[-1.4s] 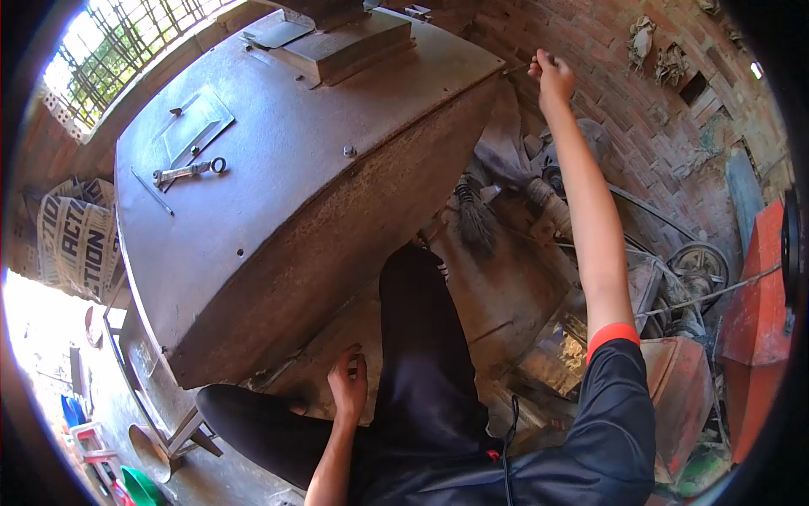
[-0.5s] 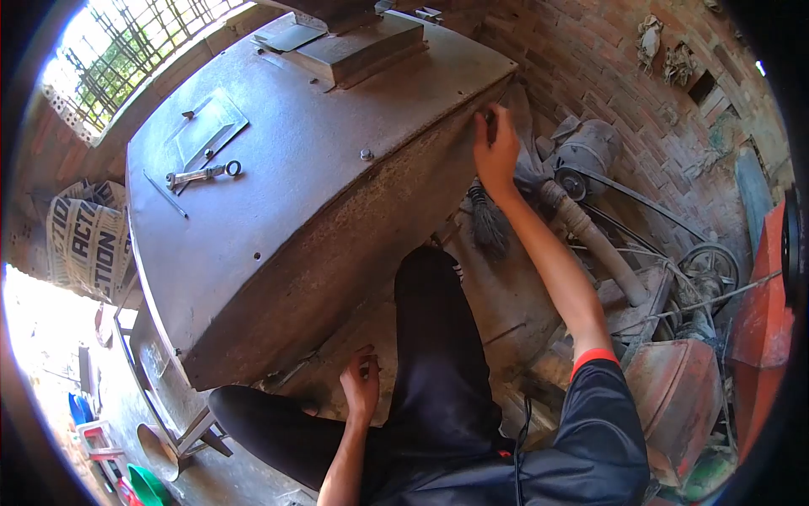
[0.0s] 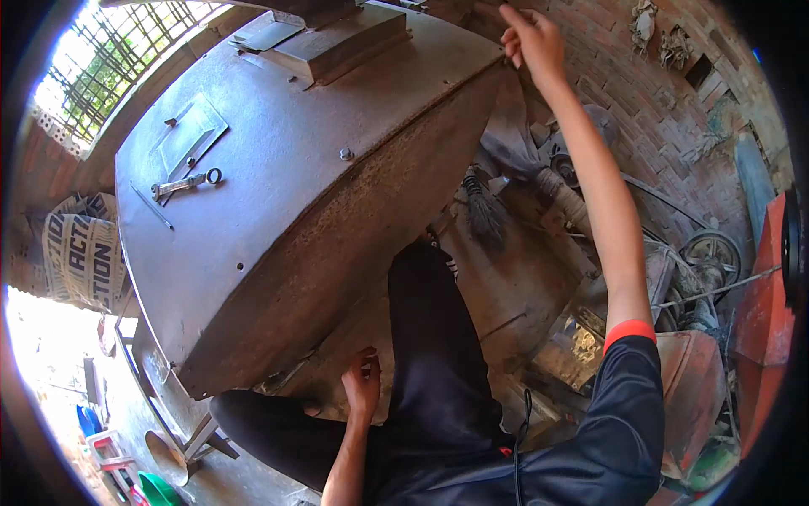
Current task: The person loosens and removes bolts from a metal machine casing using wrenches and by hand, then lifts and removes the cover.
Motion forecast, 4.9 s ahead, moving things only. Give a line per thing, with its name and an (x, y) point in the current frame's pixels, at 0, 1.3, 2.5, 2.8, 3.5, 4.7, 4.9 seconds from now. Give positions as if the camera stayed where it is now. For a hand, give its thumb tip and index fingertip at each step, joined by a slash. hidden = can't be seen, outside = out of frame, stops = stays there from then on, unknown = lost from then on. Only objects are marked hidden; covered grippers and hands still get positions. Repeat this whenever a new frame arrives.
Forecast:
silver open-end wrench: (490, 13) (486, 73) (496, 112) (490, 73) (512, 77) (517, 74) (510, 78)
right hand: (504, 11)/(502, 20) (473, 74)/(479, 68) (486, 108)/(505, 100) (477, 78)/(482, 65) (511, 74)/(509, 80) (517, 63)/(517, 69) (511, 85)/(512, 87)

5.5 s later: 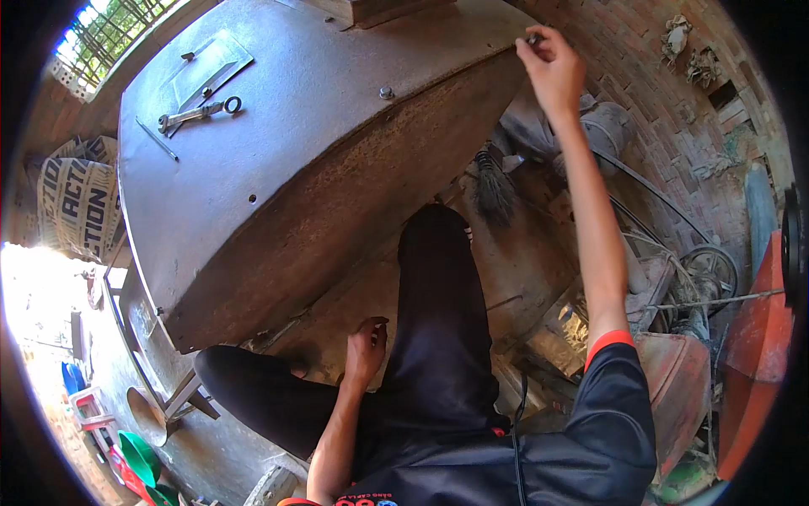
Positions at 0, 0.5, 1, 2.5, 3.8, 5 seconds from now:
silver open-end wrench: (532, 42) (566, 43) (587, 45) (189, 275) (155, 379) (172, 375)
left hand: (382, 327)/(384, 320) (379, 330)/(380, 323) (370, 330)/(372, 321) (163, 331)/(147, 315) (152, 338)/(138, 324) (162, 342)/(142, 332)
right hand: (520, 41)/(528, 31) outside (601, 17)/(605, 22) (182, 233)/(182, 231) (184, 406)/(160, 396) (206, 397)/(174, 395)

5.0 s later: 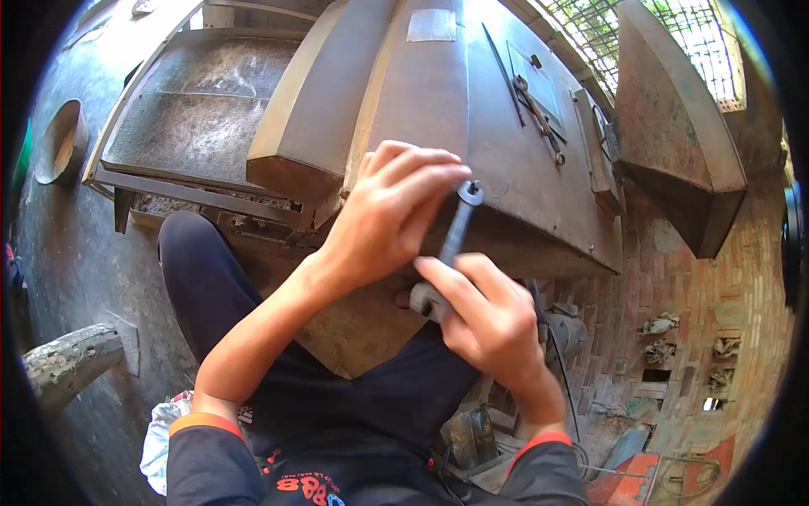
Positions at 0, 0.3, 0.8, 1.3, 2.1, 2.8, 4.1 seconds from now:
silver open-end wrench: (453, 244) (501, 168) (519, 238) (497, 236) (500, 250) (471, 233) (490, 247)
left hand: (436, 196)/(458, 172) (418, 174)/(435, 143) (460, 216)/(473, 181) (474, 216)/(479, 181) (471, 212)/(483, 181) (460, 199)/(481, 169) (492, 310)/(477, 308)
right hand: (449, 293)/(432, 259) (488, 180)/(485, 157) (536, 273)/(540, 252) (500, 275)/(511, 254) (490, 280)/(507, 237) (453, 290)/(461, 259) (470, 306)/(485, 264)

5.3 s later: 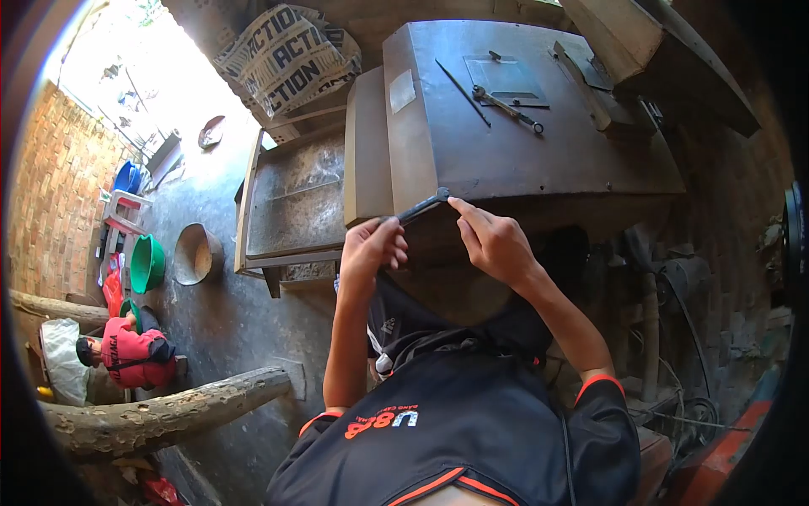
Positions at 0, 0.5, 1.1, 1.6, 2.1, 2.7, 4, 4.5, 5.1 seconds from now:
silver open-end wrench: (417, 210) (434, 166) (470, 172) (478, 193) (434, 220) (456, 181) (380, 193) (482, 150) (474, 204)
left hand: (394, 218)/(402, 231) (440, 147)/(423, 137) (455, 151)/(420, 123) (447, 193)/(410, 169) (388, 204)/(387, 195) (431, 208)/(424, 186) (418, 212)/(407, 192) (445, 206)/(440, 190) (447, 206)/(441, 188)
right hand: (463, 223)/(455, 198) (478, 181)/(474, 172) (509, 172)/(504, 160) (509, 203)/(506, 186) (427, 257)/(420, 244) (470, 151)/(482, 141) (404, 202)/(398, 190) (493, 127)/(493, 110) (496, 204)/(497, 211)

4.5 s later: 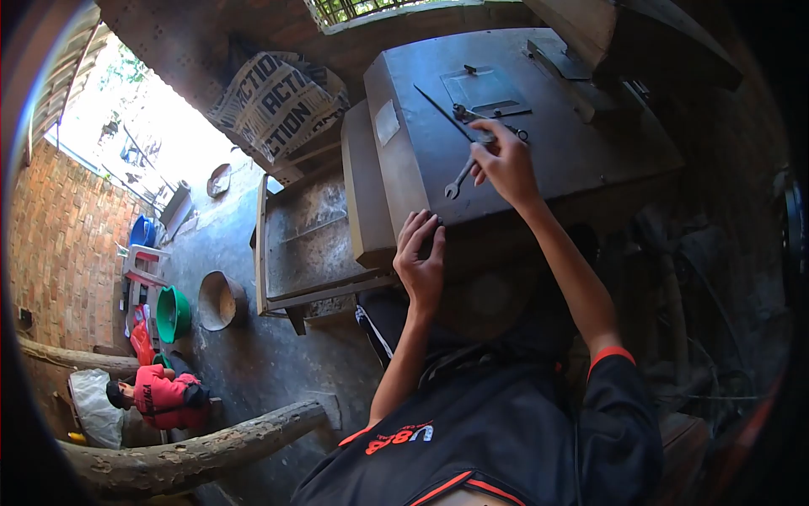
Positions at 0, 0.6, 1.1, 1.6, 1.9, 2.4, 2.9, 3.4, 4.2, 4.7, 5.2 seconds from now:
silver open-end wrench: (465, 171) (466, 225) (440, 247) (413, 249) (411, 241) (429, 187) (449, 194) (468, 216) (462, 205) (458, 199) (472, 232)
left hand: (439, 231)/(432, 217) (441, 231)/(433, 215) (435, 262)/(433, 274) (402, 258)/(409, 281) (391, 244)/(396, 264) (435, 177)/(419, 161) (435, 199)/(405, 179) (440, 216)/(403, 200) (377, 249)/(378, 241) (445, 213)/(409, 201) (445, 214)/(410, 198)
right hand: (471, 147)/(470, 129) (487, 221)/(491, 228) (441, 253)/(435, 271) (435, 240)/(427, 227) (438, 231)/(431, 218) (425, 229)/(444, 217) (464, 183)/(450, 163) (503, 231)/(493, 208) (388, 232)/(389, 225) (466, 177)/(475, 160) (502, 247)/(495, 231)

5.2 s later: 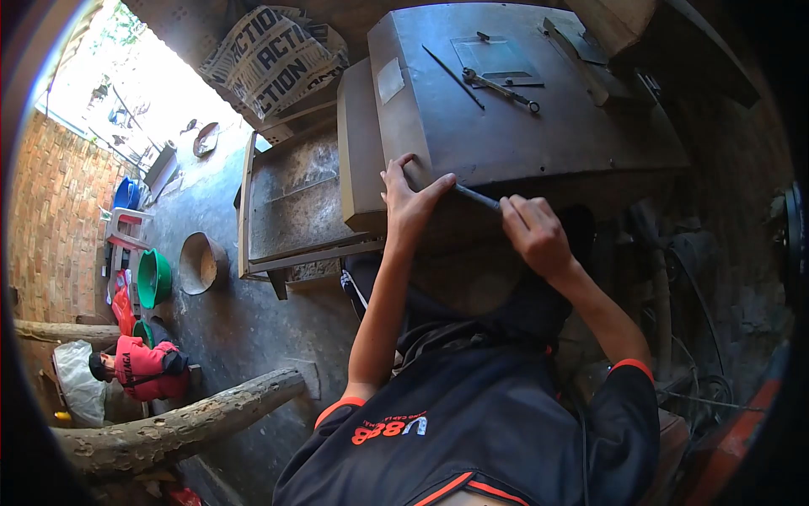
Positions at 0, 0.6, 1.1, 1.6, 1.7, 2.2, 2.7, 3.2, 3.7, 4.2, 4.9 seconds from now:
silver open-end wrench: (478, 199) (435, 178) (490, 148) (488, 177) (484, 191) (476, 183) (472, 198) (457, 201) (451, 208) (621, 187) (624, 176)
left hand: (450, 178)/(411, 159) (350, 198)/(352, 186) (442, 191)/(432, 184) (442, 185)/(440, 180) (440, 185)/(440, 178) (423, 186)/(416, 171) (448, 178)/(416, 156) (447, 176)/(420, 148) (448, 177)/(423, 144) (520, 174)/(520, 156) (593, 165)/(595, 148)
right hand: (508, 218)/(503, 200) (366, 211)/(374, 197) (480, 86)/(486, 94) (510, 178)/(507, 179) (507, 189)/(502, 187) (502, 171)/(496, 173) (488, 199)/(486, 214) (463, 214)/(462, 241) (443, 210)/(438, 224) (627, 198)/(619, 198) (630, 181)/(627, 181)

